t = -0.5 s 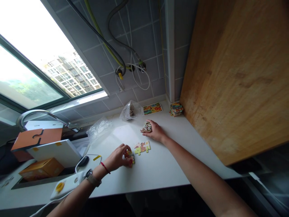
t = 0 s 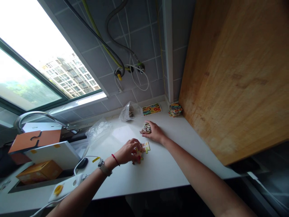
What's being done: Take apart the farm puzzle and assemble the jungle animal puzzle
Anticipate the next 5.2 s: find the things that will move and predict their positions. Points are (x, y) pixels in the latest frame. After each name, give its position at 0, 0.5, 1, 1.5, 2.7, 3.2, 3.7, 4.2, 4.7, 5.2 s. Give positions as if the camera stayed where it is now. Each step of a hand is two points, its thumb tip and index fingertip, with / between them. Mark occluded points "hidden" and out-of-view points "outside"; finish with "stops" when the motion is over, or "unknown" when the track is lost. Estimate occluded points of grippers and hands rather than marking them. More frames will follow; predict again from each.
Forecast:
tall stack of farm puzzle pieces: (146, 128) (146, 128) (146, 128) (147, 127) (149, 125) (147, 127) (144, 130) (143, 131) stops
small stack of farm puzzle pieces: (138, 156) (139, 155) (141, 154) (145, 155) (149, 158) (140, 141) hidden hidden hidden hidden
yellow-green farm puzzle piece: (146, 146) (147, 149) (150, 152) (152, 155) hidden hidden hidden hidden hidden hidden
left hand: (137, 159)/(139, 152) (138, 160)/(142, 146) (139, 160)/(142, 148) (144, 157)/(147, 153) (151, 162)/(151, 152) (145, 142)/(141, 138) (149, 138)/(141, 122) (148, 139)/(140, 122) (148, 137)/(140, 123) (148, 143)/(140, 122)
right hand: (142, 136)/(144, 121) (142, 136)/(144, 122) (142, 136)/(144, 122) (142, 135)/(145, 121) (143, 131)/(147, 119) (144, 136)/(144, 120) (144, 141)/(142, 122) (144, 139)/(142, 122) (141, 140)/(141, 124) (142, 142)/(141, 125)

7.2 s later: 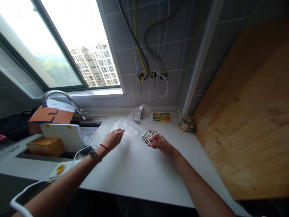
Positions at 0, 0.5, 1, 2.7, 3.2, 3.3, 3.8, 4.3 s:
clear plastic bag: (125, 130) (132, 134) (146, 133) (156, 146) (153, 147) (154, 147) (155, 149) (155, 146)
left hand: (122, 134)/(125, 132) (143, 139)/(147, 133) (164, 160)/(167, 149) (163, 162)/(168, 177) (145, 149)/(143, 128) (145, 154)/(146, 127) (148, 158)/(154, 131) (151, 148)/(154, 129)
right hand: (150, 145)/(147, 130) (144, 147)/(144, 135) (151, 134)/(150, 128) (147, 148)/(150, 134) (144, 151)/(146, 135) (146, 154)/(146, 137) (147, 146)/(148, 135) (149, 147)/(149, 136)

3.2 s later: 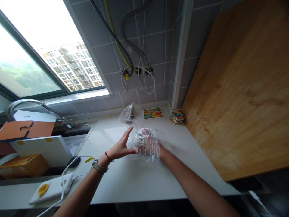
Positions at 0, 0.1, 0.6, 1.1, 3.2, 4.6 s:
tall stack of farm puzzle pieces: (143, 141) (143, 141) (144, 141) (144, 138) (115, 117) (115, 117)
clear plastic bag: (148, 145) (148, 144) (150, 147) (149, 143) (112, 124) (112, 124)
left hand: (138, 150)/(134, 127) (139, 155)/(137, 126) (143, 158)/(146, 129) (145, 147)/(145, 127) unknown
right hand: (137, 152)/(138, 134) (140, 154)/(139, 136) (140, 146)/(140, 134) (142, 147)/(141, 134) (143, 138)/(140, 138) (142, 138)/(140, 127)

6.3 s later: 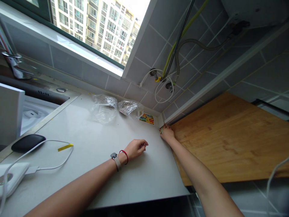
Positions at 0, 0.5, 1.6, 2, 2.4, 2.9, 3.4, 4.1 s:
bunch of colorful jungle puzzle pieces: (162, 130) (162, 129) (165, 130) (163, 130) (163, 130) (163, 131) (148, 128) (130, 130)
left hand: (144, 146)/(148, 147) (144, 146)/(148, 146) (143, 140)/(146, 140) (143, 141)/(146, 141) (143, 141)/(146, 141) (144, 141)/(146, 141) (143, 131)/(143, 130) (139, 129)/(134, 122)
right hand: (163, 134)/(164, 124) (163, 132)/(165, 126) (170, 131)/(168, 127) (167, 133)/(165, 127) (168, 132)/(163, 128) (168, 131)/(165, 127) (151, 132)/(148, 124) (142, 132)/(142, 128)

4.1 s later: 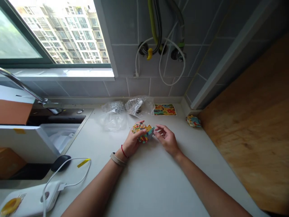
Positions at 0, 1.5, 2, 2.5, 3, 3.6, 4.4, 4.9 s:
bunch of colorful jungle puzzle pieces: (142, 132) (139, 135) (139, 134) (140, 135) (138, 136) (134, 132) (130, 130) (136, 140)
teal jungle puzzle piece: hidden (149, 133) (165, 128) stops
yellow, teal and gray jungle piece: hidden hidden (144, 134) (147, 136) (152, 132) (156, 129) (148, 146) (150, 146)
left hand: (147, 130)/(144, 121) (145, 137)/(145, 126) (144, 134)/(142, 124) (146, 136)/(144, 127) (143, 133)/(142, 126) (132, 127)/(134, 124) (134, 125)/(134, 124) (142, 135)/(142, 126)
right hand: (154, 132)/(155, 126) (153, 133)/(154, 134) (167, 125)/(170, 122) (149, 138)/(150, 135) (156, 130)/(158, 129) (158, 129)/(161, 129) (151, 140)/(151, 137) (153, 144)/(148, 138)

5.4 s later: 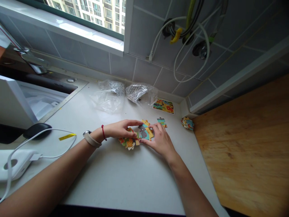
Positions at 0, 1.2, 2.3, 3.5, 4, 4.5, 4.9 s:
bunch of colorful jungle puzzle pieces: (129, 140) (129, 141) (137, 130) (135, 128) (133, 120) (135, 125) (134, 123)
yellow, teal and gray jungle piece: (146, 133) (154, 135) hidden hidden hidden hidden hidden
brown and olive jungle piece: hidden hidden (146, 125) (138, 139) stops
green jungle puzzle piece: hidden hidden hidden (142, 131) (147, 138) (142, 151) (142, 151)
cream, green and blue jungle piece: hidden hidden hidden hidden (140, 121) (150, 130) (143, 146)
yellow patterned jungle piece: hidden hidden hidden hidden hidden (137, 127) (146, 127)
left hand: (136, 138)/(144, 125) (136, 137)/(143, 126) (144, 126)/(143, 119) (144, 127)/(145, 121) (138, 122)/(139, 111) (139, 122)/(142, 116) (141, 124)/(140, 114)
right hand: (142, 139)/(147, 127) (153, 140)/(150, 128) (143, 130)/(146, 124) (147, 128)/(149, 127) (151, 129)/(149, 128) (151, 127)/(158, 136) (146, 131)/(152, 137)

